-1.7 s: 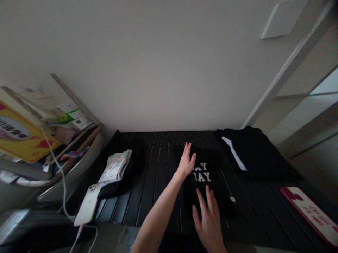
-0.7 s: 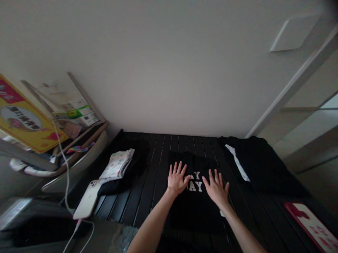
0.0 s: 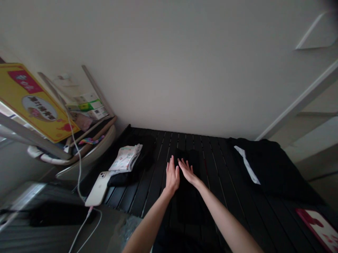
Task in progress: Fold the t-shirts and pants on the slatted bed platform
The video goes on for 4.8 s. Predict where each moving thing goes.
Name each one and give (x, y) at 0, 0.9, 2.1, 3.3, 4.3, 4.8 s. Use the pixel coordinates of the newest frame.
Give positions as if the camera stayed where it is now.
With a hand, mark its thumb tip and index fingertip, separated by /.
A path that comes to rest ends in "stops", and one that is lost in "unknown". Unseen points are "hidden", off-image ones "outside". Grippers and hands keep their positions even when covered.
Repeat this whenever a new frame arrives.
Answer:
black t-shirt with white lettering: (189, 186) (189, 191) (192, 176) (190, 174) (277, 173) hidden
left hand: (178, 167)/(173, 157) (178, 175)/(180, 166) (183, 166)/(183, 158) (179, 169)/(181, 170) (244, 175)/(246, 164) (180, 164)/(185, 158)
right hand: (180, 162)/(179, 158) (191, 224)/(187, 213) (197, 163)/(195, 155) (199, 170)/(199, 171) (256, 167)/(255, 158) (205, 180)/(205, 170)

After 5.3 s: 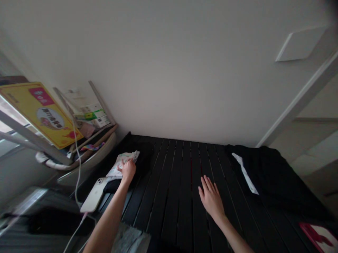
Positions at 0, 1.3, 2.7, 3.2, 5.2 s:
white patterned baby t-shirt: hidden (192, 187) (190, 184) (188, 188) (197, 176)
right hand: (199, 188)/(201, 178) (207, 184)/(203, 174) (196, 192)/(199, 179) (197, 189)/(200, 180) unknown

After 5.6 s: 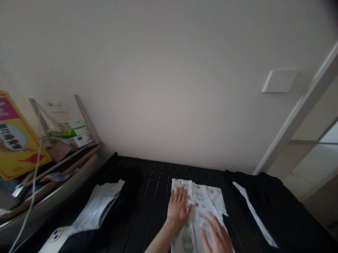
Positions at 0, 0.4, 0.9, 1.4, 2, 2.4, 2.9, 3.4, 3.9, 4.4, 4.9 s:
white patterned baby t-shirt: (198, 214) (200, 217) (191, 214) (186, 218) (189, 236) (187, 242) outside (187, 237) (189, 237) (222, 235) (312, 220)
left hand: (191, 205)/(187, 190) (192, 206)/(189, 191) (182, 197)/(180, 184) (184, 199)/(186, 192) (185, 204)/(187, 193) outside outside (177, 228)/(172, 208) (172, 243)/(171, 226) (220, 242)/(211, 220) (295, 248)/(273, 209)

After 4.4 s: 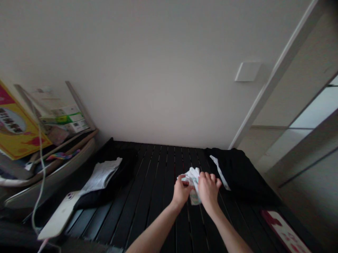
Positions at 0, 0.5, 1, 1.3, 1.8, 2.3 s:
white patterned baby t-shirt: (193, 184) (249, 169) (251, 178) stops
small light gray garment: (102, 175) (102, 175) (102, 175) (102, 175) (107, 171) (177, 207)
left hand: (191, 188)/(187, 177) (235, 185)/(228, 166) (172, 190)/(177, 181) (134, 179)/(137, 172) (109, 177)/(111, 178) (167, 206)/(167, 218)
right hand: (203, 179)/(200, 178) (247, 168)/(251, 162) (219, 176)/(227, 171) (184, 191)/(188, 182) (178, 197)/(182, 187) (187, 187)/(186, 186)

